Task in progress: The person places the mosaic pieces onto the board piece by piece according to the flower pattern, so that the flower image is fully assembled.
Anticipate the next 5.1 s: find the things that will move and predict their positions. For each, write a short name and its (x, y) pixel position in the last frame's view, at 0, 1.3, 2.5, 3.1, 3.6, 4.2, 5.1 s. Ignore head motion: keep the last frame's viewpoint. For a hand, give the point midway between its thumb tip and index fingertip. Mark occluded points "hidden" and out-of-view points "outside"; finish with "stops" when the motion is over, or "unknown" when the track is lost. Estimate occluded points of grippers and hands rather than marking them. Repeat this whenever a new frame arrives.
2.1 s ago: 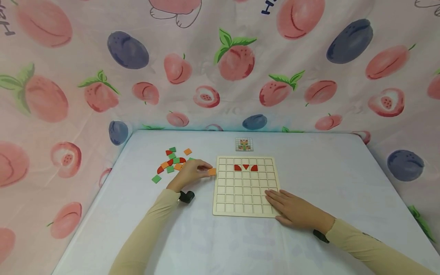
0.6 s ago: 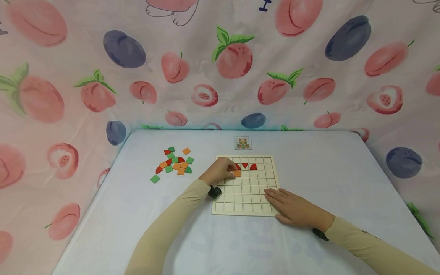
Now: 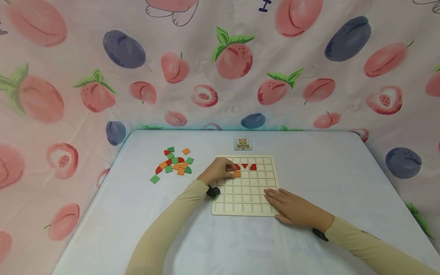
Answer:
orange square tile: (181, 171) hidden (181, 173) (181, 174) (181, 175) (183, 172) (216, 168)
left hand: (237, 174) (199, 167) (183, 173) (182, 175) (181, 175) (183, 173) (217, 169)

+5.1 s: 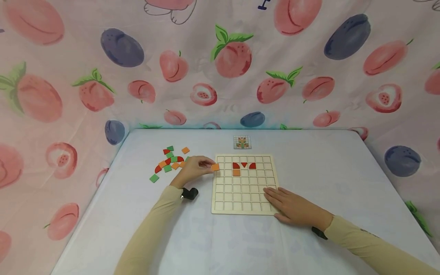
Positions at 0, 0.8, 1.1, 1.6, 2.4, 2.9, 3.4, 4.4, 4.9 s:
orange square tile: (215, 167) (240, 171) (242, 171) stops
left hand: (216, 168) (241, 171) (244, 172) (246, 172) (244, 171) (236, 168) (206, 163) (185, 165) (184, 166)

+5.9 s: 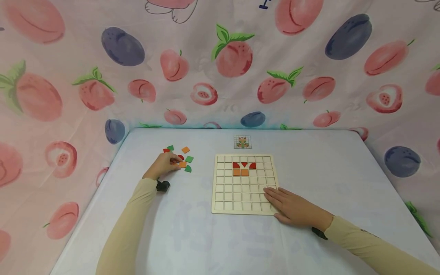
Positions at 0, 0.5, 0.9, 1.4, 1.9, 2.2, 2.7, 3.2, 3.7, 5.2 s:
orange square tile: (182, 164) (183, 164) (183, 163) (199, 159) (224, 162) (236, 164) (248, 169) (252, 171) stops
left hand: (184, 165) (183, 165) (184, 164) (199, 161) (224, 162) (237, 165) (249, 170) stops

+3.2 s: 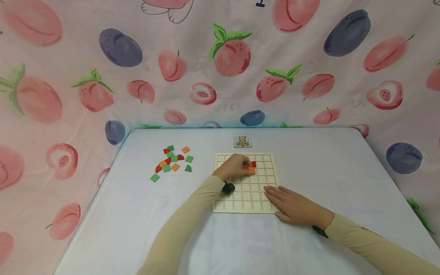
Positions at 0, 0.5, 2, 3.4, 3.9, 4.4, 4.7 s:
left hand: (253, 171) (254, 172) (252, 170) (181, 160) (177, 167) stops

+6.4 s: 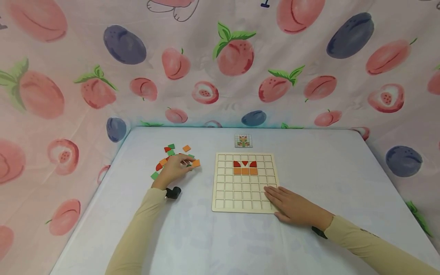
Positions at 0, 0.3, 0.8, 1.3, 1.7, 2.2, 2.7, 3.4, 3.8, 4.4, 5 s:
orange square tile: (196, 163) (209, 165) (227, 170) (237, 175) (242, 176) (245, 177) stops
left hand: (197, 165) (209, 167) (227, 171) (238, 175) (242, 176) (245, 177) (247, 179) (241, 175) (219, 162) (194, 160) (190, 167)

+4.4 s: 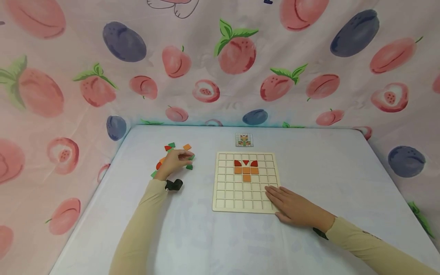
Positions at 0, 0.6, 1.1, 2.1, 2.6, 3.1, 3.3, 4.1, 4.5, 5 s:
green quarter-circle tile: (189, 167) (189, 167) (190, 169) (197, 171) (197, 171) (203, 170) (209, 171) (232, 178) (237, 176) (238, 177)
left hand: (194, 159) (190, 166) (192, 169) (199, 172) (199, 172) (206, 171) (212, 172) (234, 179) (239, 178) (238, 177)

